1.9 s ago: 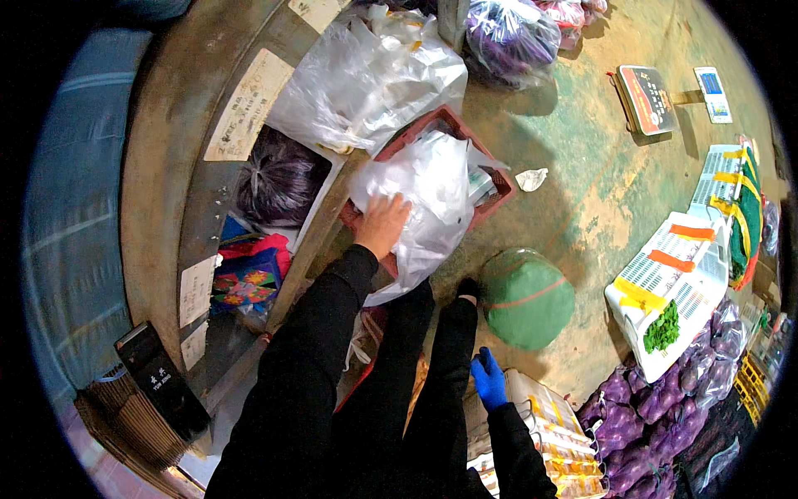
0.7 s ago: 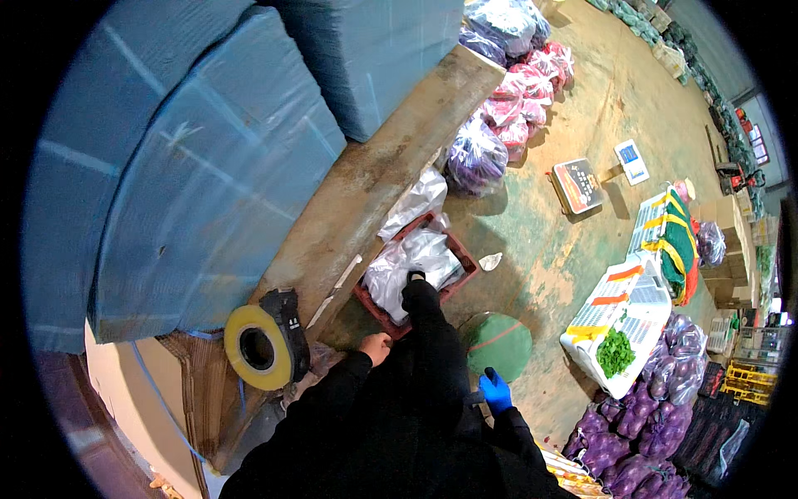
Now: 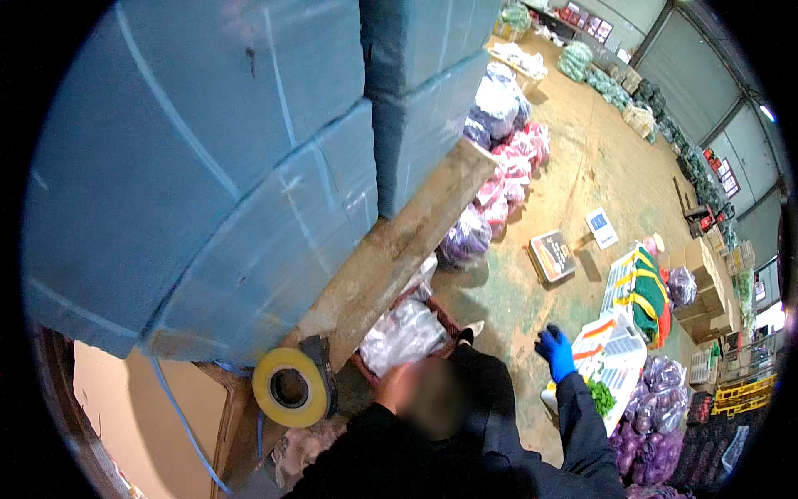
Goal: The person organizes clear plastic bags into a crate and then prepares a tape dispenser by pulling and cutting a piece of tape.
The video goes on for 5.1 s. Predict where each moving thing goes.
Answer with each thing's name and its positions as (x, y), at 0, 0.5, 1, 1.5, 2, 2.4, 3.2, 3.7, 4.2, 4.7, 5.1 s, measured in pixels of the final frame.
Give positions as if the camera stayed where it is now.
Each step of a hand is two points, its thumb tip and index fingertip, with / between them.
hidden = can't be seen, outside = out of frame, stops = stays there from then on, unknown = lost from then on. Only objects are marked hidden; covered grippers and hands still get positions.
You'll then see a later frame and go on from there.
stack of flattened cardboard boxes: hidden hidden hidden hidden hidden outside outside (489, 143) (562, 268) (568, 252) (552, 255)
left hand: (416, 377)/(419, 370) (432, 152)/(416, 117) unknown
right hand: (544, 334)/(547, 326) (594, 104)/(585, 96) (574, 48)/(565, 42) (554, 9)/(539, 5) outside unknown

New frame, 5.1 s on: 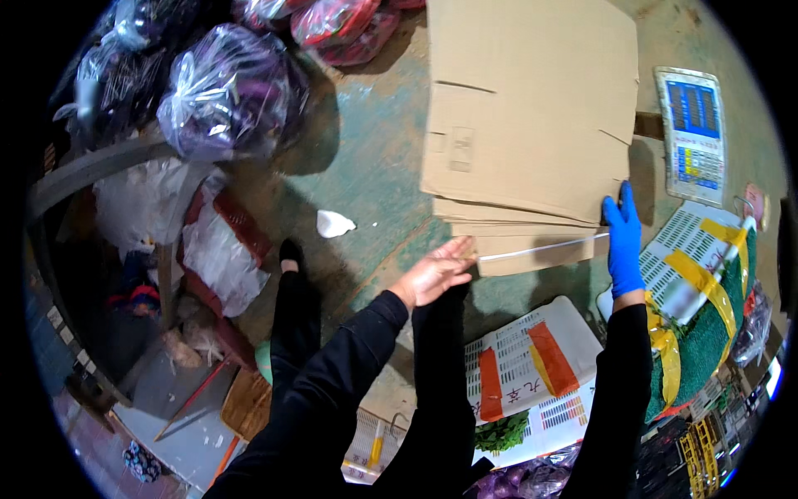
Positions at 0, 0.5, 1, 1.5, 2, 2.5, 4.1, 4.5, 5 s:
round green stool: (263, 359) (314, 334) (300, 340) (302, 345) (309, 342) (317, 353) (370, 327) (371, 287) (371, 287)
left hand: (466, 261)/(469, 237) (333, 365)/(331, 360) (330, 378)/(329, 375) (302, 359)/(314, 349) (326, 377)/(321, 379) (315, 360)/(309, 356) (387, 301)/(380, 298) (413, 271)/(412, 257) (134, 210)/(133, 203)
right hand: (611, 199)/(625, 183) (481, 334)/(497, 317) (352, 346)/(363, 324) (356, 344)/(370, 323) (359, 344)/(372, 322) (352, 344)/(364, 321) (443, 258)/(449, 235) (499, 221)/(512, 201) (483, 165)/(505, 138)

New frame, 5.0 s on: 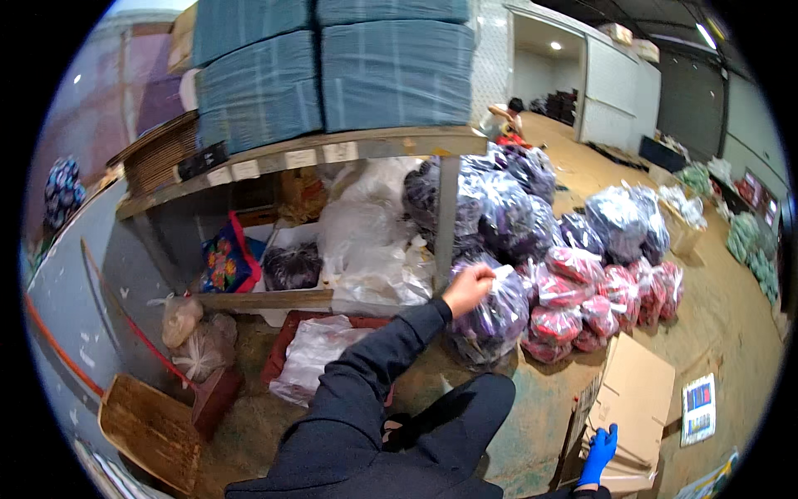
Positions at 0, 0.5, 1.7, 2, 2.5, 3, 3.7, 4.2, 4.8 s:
black tape dispenser with yellowish tape roll: (202, 161) (202, 161) (215, 160) (216, 183) (504, 307) (656, 412) (635, 447) (629, 458) (615, 465)
left hand: (499, 285)/(502, 283) (326, 207)/(327, 218) (210, 181)/(200, 165) (219, 196)/(199, 185) (487, 304)/(483, 278) (610, 438)/(619, 405) (627, 410)/(636, 388) (627, 422)/(643, 404) (625, 430)/(644, 418)
right hand: (606, 434)/(618, 425) (597, 423)/(604, 416) (619, 417)/(617, 418) (626, 407)/(624, 406) (563, 395)/(558, 381) (610, 423)/(624, 414) (608, 477)/(640, 456) outside/(629, 476) (609, 490)/(620, 474)

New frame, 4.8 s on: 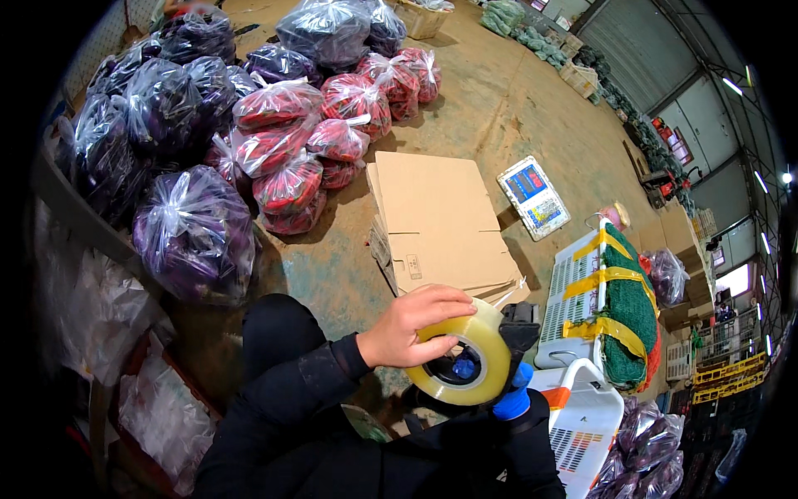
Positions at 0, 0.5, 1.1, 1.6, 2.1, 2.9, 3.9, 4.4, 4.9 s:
black tape dispenser with yellowish tape roll: (468, 352) (526, 366) (484, 319) (474, 322) (498, 340) (471, 350) (479, 341) (469, 346) (464, 350)
left hand: (451, 339)/(470, 310) (464, 372)/(481, 334) (439, 309)/(446, 311) (434, 310)/(440, 317) (467, 382)/(460, 344) (450, 359)/(426, 352) (454, 369)/(442, 335) (443, 364)/(437, 336) (438, 365)/(442, 332)
right hand: (483, 371)/(479, 337) (522, 355)/(511, 331) (532, 294)/(495, 290) (523, 304)/(494, 298) (498, 359)/(514, 312) (476, 371)/(493, 310) (474, 360)/(501, 306) (461, 359)/(481, 312) (467, 364)/(487, 327)

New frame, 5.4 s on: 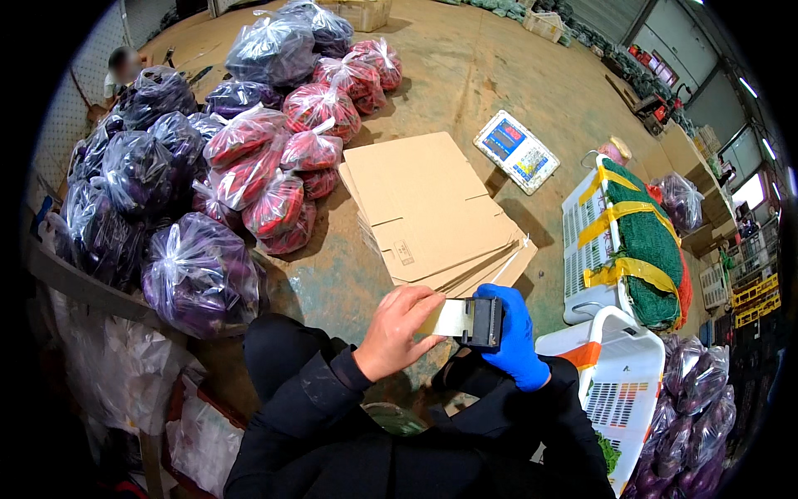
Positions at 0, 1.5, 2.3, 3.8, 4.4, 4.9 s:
black tape dispenser with yellowish tape roll: (461, 321) (446, 394) (431, 373) (447, 389) (477, 384) (440, 343)
left hand: (439, 337)/(443, 297) (420, 379)/(416, 350) (394, 344)/(399, 341) (413, 366)/(414, 363) (459, 392)/(477, 336) (436, 352)/(416, 309)
right hand: (471, 333)/(487, 293) (473, 400)/(481, 358) (462, 371)/(454, 341) (471, 385)/(465, 361) (455, 374)/(434, 362) (480, 350)/(486, 319)

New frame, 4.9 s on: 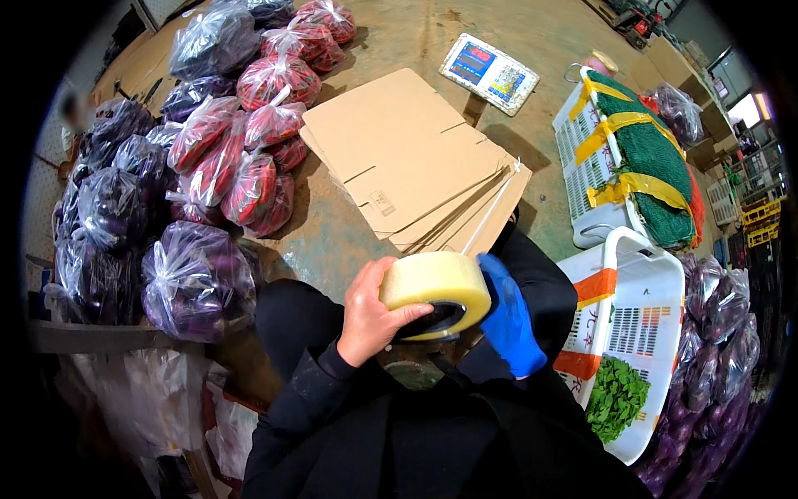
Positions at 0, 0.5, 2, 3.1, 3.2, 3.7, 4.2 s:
black tape dispenser with yellowish tape roll: (434, 297) (456, 319) (456, 303) (444, 313) (445, 314) (444, 311) (444, 332)
left hand: (430, 309)/(399, 265) (459, 364)/(440, 289) (446, 339)/(449, 307) (436, 340)/(417, 308) (437, 340)/(417, 309) (436, 341)/(420, 310) (455, 360)/(461, 326)
right hand: (480, 297)/(482, 260) (466, 304)/(472, 257) (466, 311)/(468, 261) (456, 315)/(461, 266) (456, 316)/(463, 266) (455, 316)/(463, 266) (454, 324)/(443, 277)

